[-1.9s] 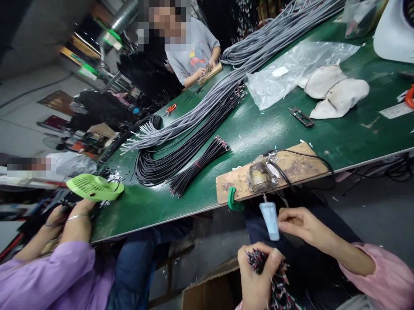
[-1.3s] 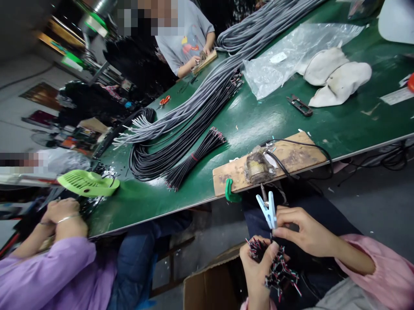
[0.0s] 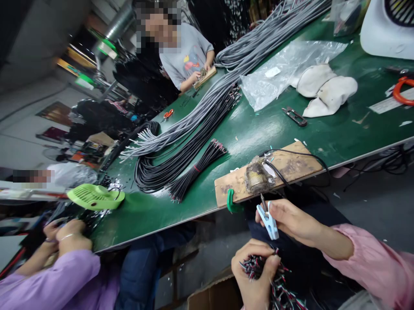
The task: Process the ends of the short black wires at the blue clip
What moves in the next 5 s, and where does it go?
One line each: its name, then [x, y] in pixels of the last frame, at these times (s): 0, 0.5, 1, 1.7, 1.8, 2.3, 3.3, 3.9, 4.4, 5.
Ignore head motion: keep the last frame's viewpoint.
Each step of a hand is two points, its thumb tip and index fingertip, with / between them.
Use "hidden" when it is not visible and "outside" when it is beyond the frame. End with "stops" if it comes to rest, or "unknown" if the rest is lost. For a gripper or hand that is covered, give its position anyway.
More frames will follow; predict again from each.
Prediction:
bundle of short black wires: [264, 276] [263, 267] [274, 268] [275, 282] [274, 282] [269, 280] [266, 272] [276, 278] [277, 280] [263, 288]
left hand: [277, 254]/[275, 257] [274, 245]/[273, 251] [286, 247]/[280, 254] [277, 258]/[274, 265] [278, 258]/[276, 266] [285, 259]/[285, 262] [277, 249]/[277, 259] [281, 258]/[274, 263] [281, 261]/[277, 266] [277, 264]/[277, 271]
right hand: [270, 207]/[262, 224] [275, 199]/[263, 218] [271, 249]/[274, 252] [278, 247]/[275, 251] [278, 248]/[278, 256] [271, 209]/[275, 224] [277, 219]/[277, 227] [277, 247]/[281, 256] [281, 251]/[281, 260] [269, 201]/[270, 223]

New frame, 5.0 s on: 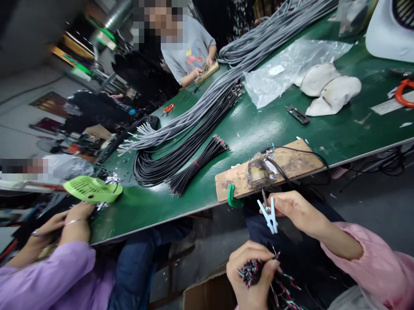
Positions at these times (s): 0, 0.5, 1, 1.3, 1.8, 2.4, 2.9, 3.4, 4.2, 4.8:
bundle of short black wires: [262, 279] [263, 259] [266, 266] [276, 264] [277, 278] [274, 278] [261, 273] [263, 257] [257, 267] [262, 255]
left hand: [276, 257]/[276, 263] [275, 237]/[278, 242] [279, 244]/[279, 254] [287, 246]/[280, 254] [281, 260]/[272, 261] [278, 259]/[278, 266] [274, 254]/[275, 257] [274, 240]/[273, 245] [274, 248]/[273, 251] [275, 237]/[274, 245]
right hand: [270, 196]/[270, 218] [270, 199]/[268, 222] [276, 213]/[272, 223] [273, 248]/[276, 250] [278, 246]/[275, 249] [278, 250]/[280, 259] [266, 203]/[263, 220] [268, 202]/[266, 220] [272, 203]/[258, 216] [277, 196]/[267, 214]

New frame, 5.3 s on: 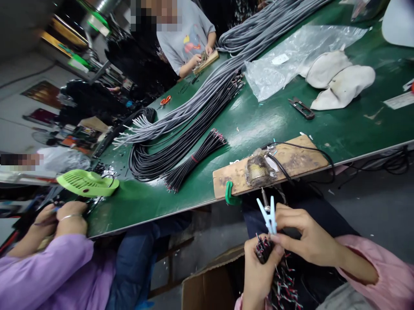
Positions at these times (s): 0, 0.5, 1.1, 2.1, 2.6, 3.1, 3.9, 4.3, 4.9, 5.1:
bundle of short black wires: [270, 261] [268, 267] [262, 274] [270, 264] [272, 276] [269, 278] [268, 274] stops
left hand: [280, 243]/[270, 240] [271, 239]/[272, 248] [275, 250]/[276, 252] [280, 244]/[272, 248] [277, 256]/[270, 260] unknown
right hand: [271, 238]/[274, 244] [275, 232]/[274, 239] [272, 198]/[270, 217] [269, 245]/[272, 245] [272, 246]/[275, 252] [275, 244]/[273, 250] [279, 248]/[279, 257] [283, 248]/[283, 256] [282, 248]/[281, 256] [283, 244]/[284, 256]

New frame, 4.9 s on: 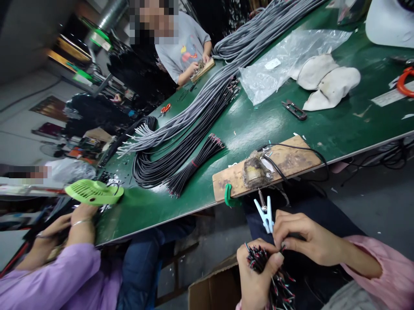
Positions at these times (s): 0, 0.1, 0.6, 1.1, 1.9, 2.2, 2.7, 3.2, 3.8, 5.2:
bundle of short black wires: [267, 269] [268, 270] [254, 268] [256, 253] [269, 263] [272, 261] [264, 267] [265, 268] [256, 262] [265, 265]
right hand: [279, 246]/[279, 254] [280, 242]/[282, 254] [268, 200]/[255, 216] [270, 199]/[255, 217] [268, 242]/[272, 247] [271, 237]/[275, 243] [272, 233]/[274, 241] [274, 239]/[274, 243] [261, 201]/[262, 217] [274, 233]/[275, 240]

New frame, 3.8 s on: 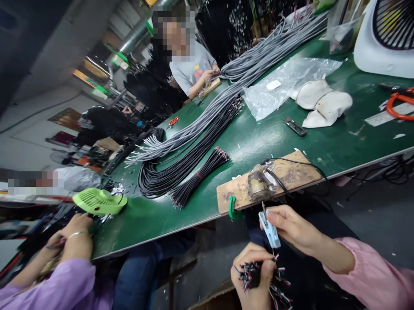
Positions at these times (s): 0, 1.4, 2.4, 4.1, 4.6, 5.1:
bundle of short black wires: [260, 280] [270, 285] [272, 288] [276, 281] [274, 289] [276, 287]
left hand: [272, 259]/[276, 263] [273, 258]/[273, 266] [282, 263]/[284, 271] [284, 262]/[278, 268] [278, 266]/[276, 272] unknown
right hand: [264, 214]/[265, 231] [278, 249]/[279, 257] [280, 255]/[280, 265] [276, 250]/[283, 263] [282, 258]/[277, 262] [283, 254]/[281, 263]

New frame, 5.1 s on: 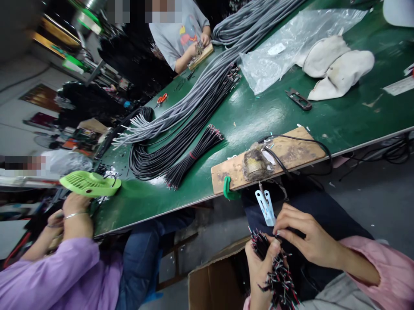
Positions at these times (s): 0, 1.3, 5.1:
right hand: [279, 230]/[276, 238] [272, 214]/[275, 225] [278, 232]/[271, 232]

